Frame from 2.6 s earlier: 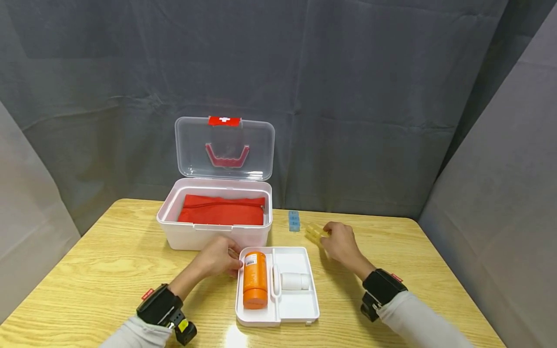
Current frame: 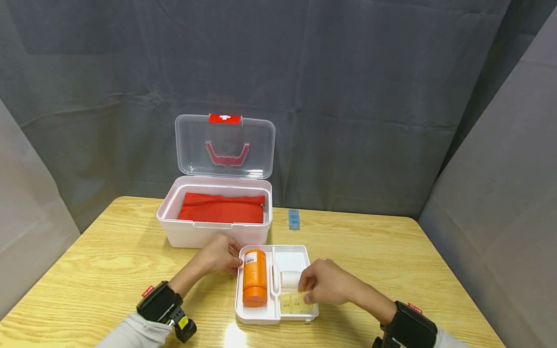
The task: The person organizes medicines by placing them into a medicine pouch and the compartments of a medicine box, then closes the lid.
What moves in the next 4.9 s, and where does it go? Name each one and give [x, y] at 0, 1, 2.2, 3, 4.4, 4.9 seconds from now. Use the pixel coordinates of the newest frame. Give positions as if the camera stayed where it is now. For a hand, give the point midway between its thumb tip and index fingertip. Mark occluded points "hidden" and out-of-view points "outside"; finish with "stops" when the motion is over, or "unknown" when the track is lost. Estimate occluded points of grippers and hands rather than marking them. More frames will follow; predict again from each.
right hand: [311, 294] [308, 296] [308, 244] [312, 219] [304, 219] [308, 220]

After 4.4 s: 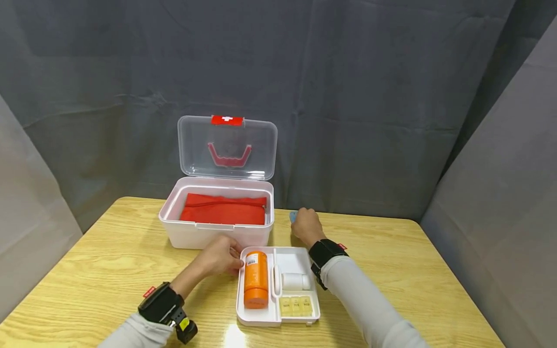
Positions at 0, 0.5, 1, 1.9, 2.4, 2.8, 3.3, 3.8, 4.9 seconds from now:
blue pill case: [294, 218] [297, 221] [301, 227] [294, 240] [291, 258] stops
right hand: [305, 220] [310, 221] [316, 229] [310, 242] [307, 255] [305, 257] [305, 257] [311, 247] [317, 259]

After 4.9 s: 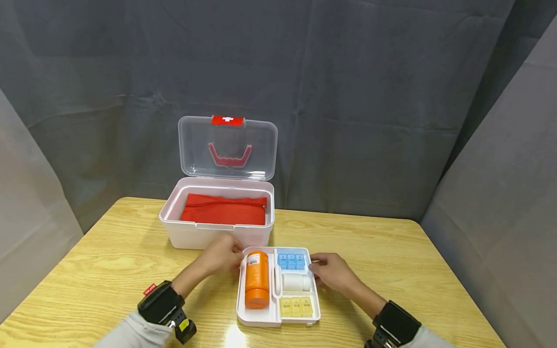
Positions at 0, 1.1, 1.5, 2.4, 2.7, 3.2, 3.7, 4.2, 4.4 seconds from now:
yellow pill case: [297, 307] [297, 307] [297, 307] [298, 308] [297, 308] [298, 312] [304, 306] [294, 272] [284, 251]
blue pill case: [292, 261] [292, 261] [292, 261] [293, 261] [293, 262] [298, 264] [307, 252] [300, 221] [294, 205]
white compartment tray: [278, 285] [278, 285] [278, 286] [280, 285] [280, 286] [282, 287] [288, 277] [278, 244] [270, 225]
left hand: [252, 254] [290, 276] [286, 273] [290, 273] [291, 275] [291, 277] [299, 266] [289, 233] [279, 219]
right hand: [317, 259] [317, 259] [317, 259] [318, 259] [319, 260] [323, 264] [333, 253] [326, 224] [322, 211]

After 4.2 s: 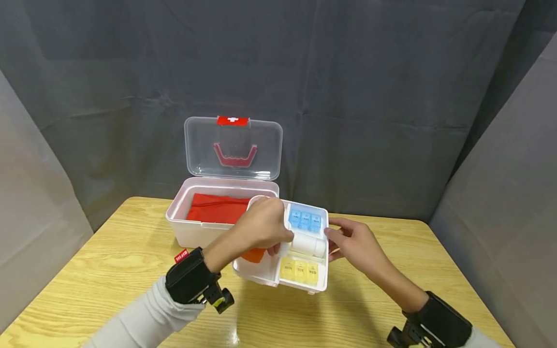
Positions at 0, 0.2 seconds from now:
yellow pill case: [299, 272] [289, 251]
blue pill case: [305, 220] [298, 204]
white compartment tray: [283, 244] [275, 225]
left hand: [294, 232] [284, 219]
right hand: [331, 224] [327, 210]

